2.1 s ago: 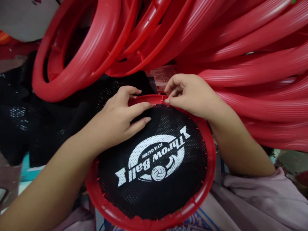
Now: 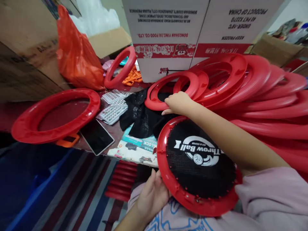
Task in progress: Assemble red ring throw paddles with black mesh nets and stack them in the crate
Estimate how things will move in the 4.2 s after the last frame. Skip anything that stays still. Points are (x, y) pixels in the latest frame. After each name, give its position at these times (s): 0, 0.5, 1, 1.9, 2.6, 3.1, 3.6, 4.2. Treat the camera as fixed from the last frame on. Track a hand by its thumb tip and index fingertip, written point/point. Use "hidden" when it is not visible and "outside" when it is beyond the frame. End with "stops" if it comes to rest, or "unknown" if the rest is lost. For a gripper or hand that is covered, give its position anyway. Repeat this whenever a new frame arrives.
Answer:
red ring half with net pegs: (198, 166) (170, 162) (93, 98) (133, 98) (127, 114) (140, 160) (148, 190) (163, 180)
black Throw Ball mesh net: (200, 158) (175, 154) (112, 96) hidden hidden hidden (145, 210) (161, 191)
red ring cover half: (172, 91) outside (165, 71) (151, 92) (142, 109) (144, 156) (146, 202) (163, 186)
left hand: (156, 167)/(172, 163) (136, 159)/(154, 151) (121, 173)/(112, 137) (164, 166)/(157, 140) (168, 175)/(144, 131) unknown

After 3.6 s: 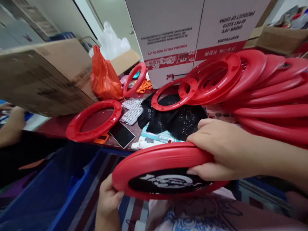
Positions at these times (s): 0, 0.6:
red ring half with net pegs: (168, 167) (180, 164)
black Throw Ball mesh net: (168, 181) (179, 172)
red ring cover half: (168, 173) (181, 166)
left hand: (128, 182)/(125, 170) (145, 175)/(147, 162)
right hand: (189, 166)/(198, 153) (191, 157)/(194, 151)

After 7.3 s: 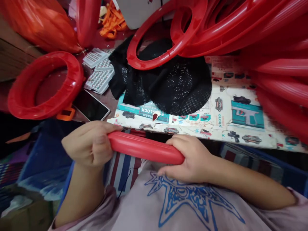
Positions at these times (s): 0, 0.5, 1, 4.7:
red ring half with net pegs: (146, 145) (136, 141) (89, 182) hidden
black Throw Ball mesh net: hidden (135, 154) (99, 190) hidden
red ring cover half: (146, 151) (137, 147) (93, 186) hidden
red ring half with pegs: (46, 85) (46, 85) (46, 85) (124, 134)
right hand: (155, 172)/(165, 152) (181, 167)/(175, 150) (103, 189)/(109, 148) (199, 123)/(200, 126)

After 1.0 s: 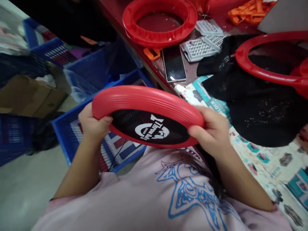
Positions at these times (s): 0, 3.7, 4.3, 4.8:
red ring half with pegs: (160, 19) (175, 103) (169, 104) (167, 93)
thin wire string light: hidden (257, 151) (262, 130) hidden
left hand: (109, 115)/(106, 102) (222, 36)/(235, 40) (278, 101)/(291, 63) (278, 77)/(286, 54)
right hand: (189, 135)/(186, 106) (285, 159)/(277, 162) outside/(296, 160) unknown

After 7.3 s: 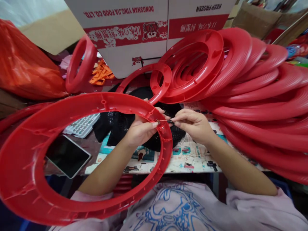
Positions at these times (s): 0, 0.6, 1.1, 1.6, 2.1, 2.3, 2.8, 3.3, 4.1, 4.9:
red ring half with pegs: (87, 158) (111, 133) (117, 130) (117, 123) (117, 124) (120, 125) (125, 133) (125, 133) (127, 137) (125, 136)
thin wire string light: (168, 120) (222, 120) (228, 134) (222, 138) (218, 138) (218, 140) (220, 131) (220, 129) (220, 127) (218, 133)
left hand: (159, 123)/(152, 95) (177, 133)/(182, 120) (188, 151)/(181, 128) (190, 148)/(183, 125) (184, 146)/(181, 129) (184, 147)/(181, 130) unknown
right hand: (173, 123)/(170, 120) (180, 132)/(180, 133) (176, 138)/(175, 140) (175, 134)/(174, 136) (178, 135)/(178, 138) (178, 135)/(178, 139) (178, 131)/(178, 131) (176, 134)/(177, 135) (176, 136)/(178, 137) (179, 137)/(178, 140)

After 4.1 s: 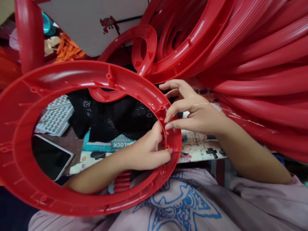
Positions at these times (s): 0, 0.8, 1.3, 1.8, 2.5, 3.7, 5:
red ring half with pegs: (89, 138) (88, 136) (93, 142) (106, 155) (101, 145) (102, 148) (118, 155)
thin wire string light: (224, 110) (220, 118) (223, 119) (226, 122) (230, 117) (230, 122) (232, 138)
right hand: (164, 127)/(167, 127) (168, 127)/(168, 132) (164, 126)/(165, 127) (168, 119)/(166, 119) (169, 128)/(169, 130) (170, 130)/(171, 132) (171, 132)/(169, 134)

